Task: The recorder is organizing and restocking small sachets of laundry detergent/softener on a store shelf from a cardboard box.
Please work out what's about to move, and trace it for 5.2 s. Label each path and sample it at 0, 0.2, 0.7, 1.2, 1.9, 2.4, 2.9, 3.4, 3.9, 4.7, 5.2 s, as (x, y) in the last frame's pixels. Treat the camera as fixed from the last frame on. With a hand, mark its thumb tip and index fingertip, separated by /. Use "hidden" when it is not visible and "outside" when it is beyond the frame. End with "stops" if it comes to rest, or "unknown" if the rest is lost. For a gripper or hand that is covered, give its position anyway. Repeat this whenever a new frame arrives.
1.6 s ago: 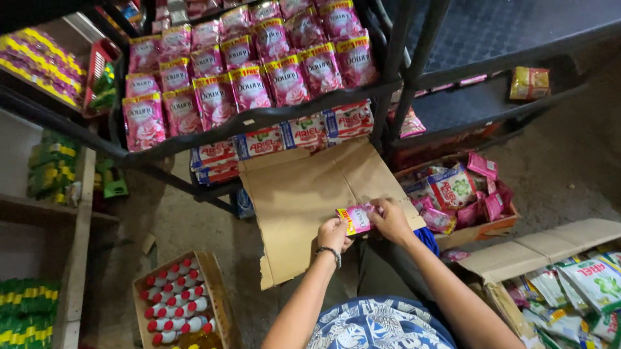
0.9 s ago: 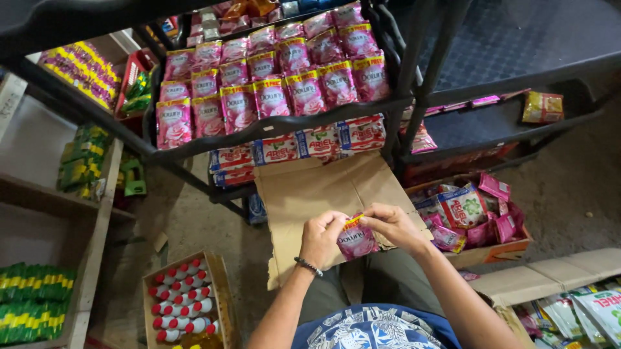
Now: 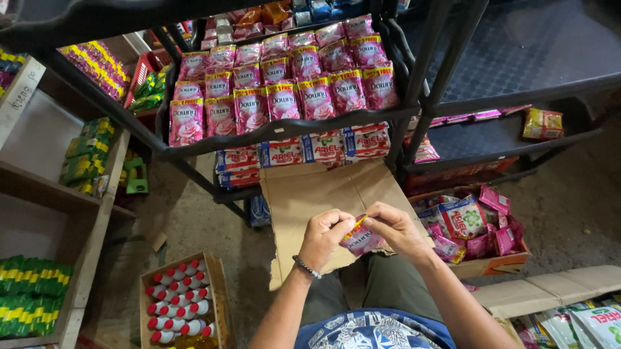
pink Downy sachet: (361, 238) (359, 241) (348, 243) (340, 239) (343, 233) (344, 233) (355, 215) (339, 205) (325, 197) (341, 201) (349, 197)
left hand: (352, 225)/(356, 228) (350, 220)/(352, 224) (340, 222)/(342, 229) (313, 209)/(321, 214) (329, 213)/(335, 224) (327, 216)/(336, 221) (339, 227)/(345, 225) (320, 217)/(332, 217) (306, 203)/(315, 209) (324, 204)/(334, 214) (334, 233)/(336, 228)
right hand: (364, 222)/(361, 226) (360, 225)/(359, 226) (351, 223)/(347, 225) (350, 209)/(344, 213) (343, 213)/(346, 213) (360, 206)/(358, 204) (379, 187)/(372, 185) (361, 205)/(349, 199) (341, 226)/(344, 215) (353, 207)/(347, 196) (361, 205)/(354, 196)

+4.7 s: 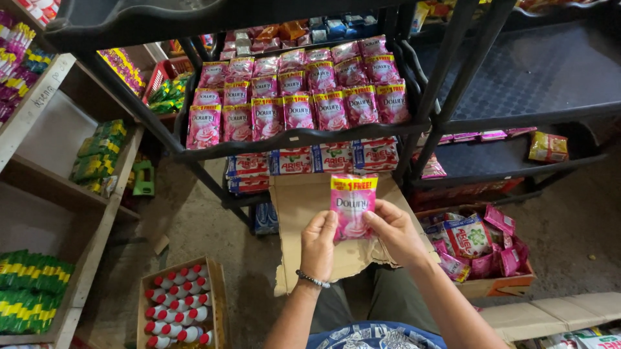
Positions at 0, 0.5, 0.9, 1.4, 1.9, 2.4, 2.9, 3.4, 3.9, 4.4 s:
pink Downy sachet: (352, 206) (359, 203) (310, 181) (243, 101) (246, 114) (241, 117) stops
left hand: (338, 207)/(347, 216) (344, 237)/(345, 233) (299, 199)/(301, 203) (220, 110)/(218, 109) (226, 122)/(225, 121) (230, 116)/(223, 111) (234, 121)/(223, 112) (238, 154)/(227, 142) (335, 258)/(333, 255) (334, 258)/(333, 253)
right hand: (365, 212)/(359, 201) (372, 210)/(365, 201) (317, 186)/(316, 178) (247, 103)/(250, 100) (257, 112)/(262, 113) (238, 120)/(233, 104) (235, 121)/(234, 109) (269, 176)/(263, 166) (375, 241)/(374, 241) (377, 243)/(377, 241)

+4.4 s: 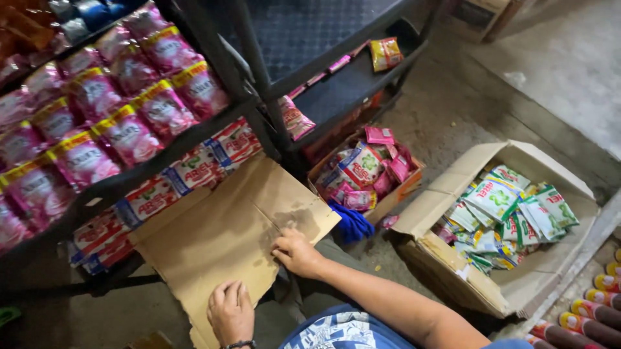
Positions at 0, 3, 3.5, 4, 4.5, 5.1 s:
bunch of pink Downy sachets: hidden hidden (347, 160) (275, 245) (277, 252) (292, 246)
left hand: (244, 289)/(241, 284) (251, 288)/(238, 280) (293, 261)/(283, 248) (270, 242)/(269, 233) (254, 247)/(259, 240) (267, 240)/(290, 241)
right hand: (275, 253)/(274, 251) (362, 179)/(371, 180) (355, 177)/(360, 173) (288, 244)/(277, 238) (287, 225)/(286, 221) (292, 230)/(291, 228)

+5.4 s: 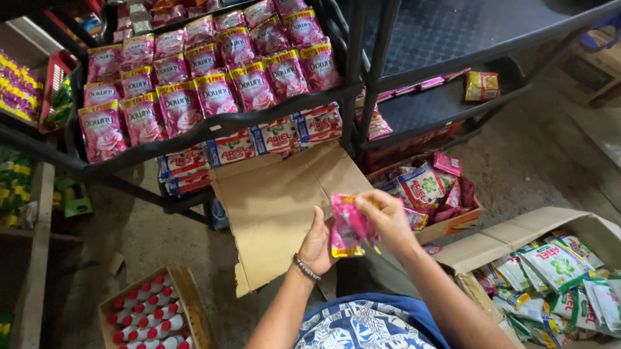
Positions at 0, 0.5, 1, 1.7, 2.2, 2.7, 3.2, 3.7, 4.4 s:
bunch of pink Downy sachets: (349, 226) (350, 227) (340, 221) (335, 226) (347, 221) (347, 219) (333, 220) (316, 206) (336, 217)
left hand: (316, 205)/(347, 203) (318, 212)/(325, 199) (328, 216)/(336, 215) (320, 218)/(329, 215) (334, 213)/(343, 218) (322, 210)/(337, 210) (302, 194)/(337, 198) (297, 195)/(311, 196) (320, 203)/(333, 206)
right hand: (358, 203)/(356, 202) (359, 194)/(360, 195) (352, 191)/(350, 200) (400, 177)/(392, 178) (369, 209)/(370, 197) (369, 209)/(367, 199) (348, 241)/(337, 247) (365, 233)/(353, 230) (338, 206)/(344, 179)

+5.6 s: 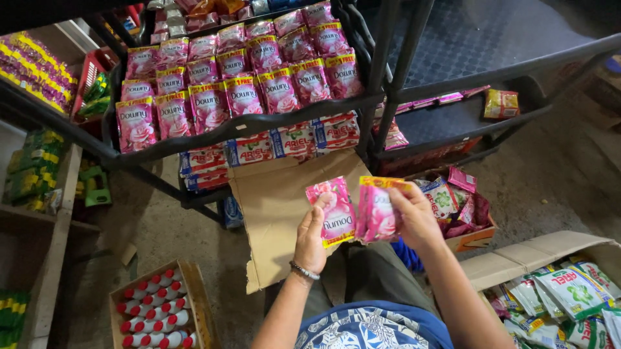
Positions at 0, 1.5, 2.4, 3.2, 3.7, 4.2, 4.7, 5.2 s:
bunch of pink Downy sachets: (332, 211) (337, 235) (344, 239) (349, 226) (347, 228) (319, 218) stops
left hand: (313, 205)/(324, 191) (308, 219)/(320, 211) (315, 206)/(331, 212) (322, 212)/(321, 200) (319, 215)/(343, 213) (305, 213)/(318, 211) (297, 212)/(312, 214) (296, 207)/(309, 210)
right hand: (389, 191)/(389, 187) (356, 222)/(351, 221) (352, 223)/(352, 219) (363, 200)/(362, 198) (354, 201)/(351, 199) (334, 210)/(331, 199) (332, 204)/(327, 200) (332, 199)/(329, 200)

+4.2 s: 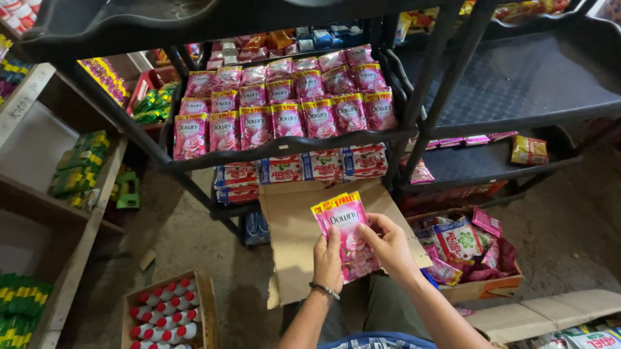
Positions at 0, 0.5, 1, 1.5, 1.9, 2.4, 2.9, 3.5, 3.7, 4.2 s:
bunch of pink Downy sachets: (346, 236) (345, 233) (347, 232) (348, 231) (349, 234) (338, 229) (330, 226) (290, 182) (272, 146) (235, 113)
left hand: (333, 229)/(345, 229) (327, 226)/(341, 231) (326, 222)/(337, 226) (329, 220)/(339, 219) (333, 223)/(344, 229) (323, 217)/(336, 226) (311, 220)/(327, 223) (275, 173)/(286, 182) (258, 135)/(272, 143) (215, 101)/(220, 102)
right hand: (362, 228)/(359, 219) (361, 222)/(357, 218) (362, 218)/(359, 218) (368, 216)/(365, 215) (362, 217)/(360, 216) (353, 234)/(355, 232) (352, 235)/(348, 236) (308, 174)/(308, 175) (293, 141)/(293, 139) (289, 64)/(292, 65)

